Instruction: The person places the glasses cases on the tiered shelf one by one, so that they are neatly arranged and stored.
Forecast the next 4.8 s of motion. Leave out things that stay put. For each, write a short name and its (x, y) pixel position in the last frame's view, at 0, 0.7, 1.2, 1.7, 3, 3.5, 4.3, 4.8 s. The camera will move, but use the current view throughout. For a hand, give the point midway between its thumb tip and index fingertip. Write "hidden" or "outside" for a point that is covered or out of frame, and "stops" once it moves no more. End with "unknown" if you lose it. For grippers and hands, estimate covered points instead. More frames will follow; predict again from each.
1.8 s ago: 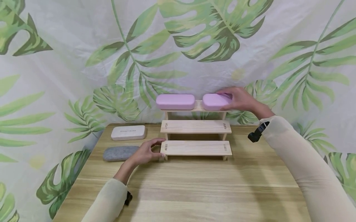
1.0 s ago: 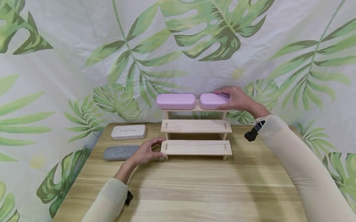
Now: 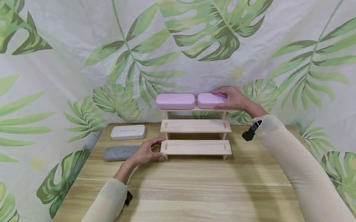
left hand: (160, 146) (160, 146) (159, 146) (150, 145) (125, 149) (120, 152) stops
right hand: (206, 101) (215, 102) (224, 112) (229, 125) (224, 146) (221, 147) stops

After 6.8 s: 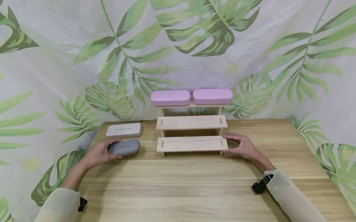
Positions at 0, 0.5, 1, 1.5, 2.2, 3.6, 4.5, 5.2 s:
grey felt glasses case: (122, 147) (124, 145) (130, 142) (138, 139) (146, 136) (169, 126) (183, 123) (191, 121)
left hand: (117, 148) (119, 145) (125, 143) (133, 140) (141, 137) (163, 127) (176, 124) (183, 122)

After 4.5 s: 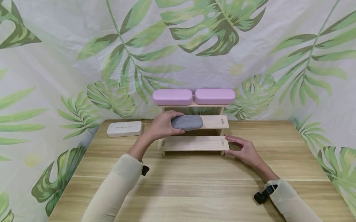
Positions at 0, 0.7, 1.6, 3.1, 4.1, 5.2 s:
grey felt glasses case: (185, 122) (193, 121) (202, 120) (212, 120) (217, 120) (218, 119)
left hand: (178, 123) (185, 122) (194, 121) (206, 120) (210, 119) (212, 119)

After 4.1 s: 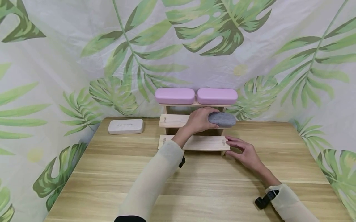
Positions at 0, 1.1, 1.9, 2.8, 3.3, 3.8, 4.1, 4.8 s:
left hand: (212, 119) (214, 119) (205, 119) (174, 121) (154, 121) (138, 121) (134, 121) (126, 121)

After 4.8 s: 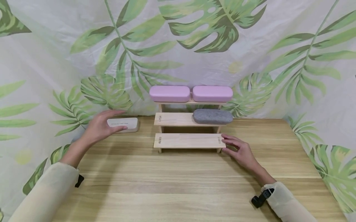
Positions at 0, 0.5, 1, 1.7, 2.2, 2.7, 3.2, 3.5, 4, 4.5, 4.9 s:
white glasses case: (121, 124) (121, 124) (121, 124) (124, 124) (124, 124) (125, 123) (126, 123) (126, 124) (127, 124) (129, 125) (130, 127)
left hand: (120, 121) (116, 121) (115, 123) (116, 124) (117, 124) (118, 124) (119, 125) (119, 126) stops

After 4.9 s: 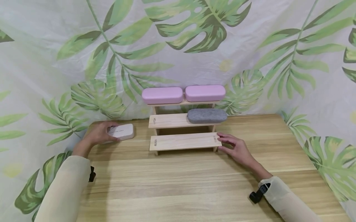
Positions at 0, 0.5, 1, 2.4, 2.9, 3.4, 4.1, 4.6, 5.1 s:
white glasses case: (118, 132) (118, 132) (118, 132) (130, 126) (134, 123) (142, 120) (152, 120) (158, 118) (162, 118)
left hand: (115, 133) (114, 132) (114, 132) (124, 127) (128, 124) (135, 122) (146, 120) (152, 120) (155, 119)

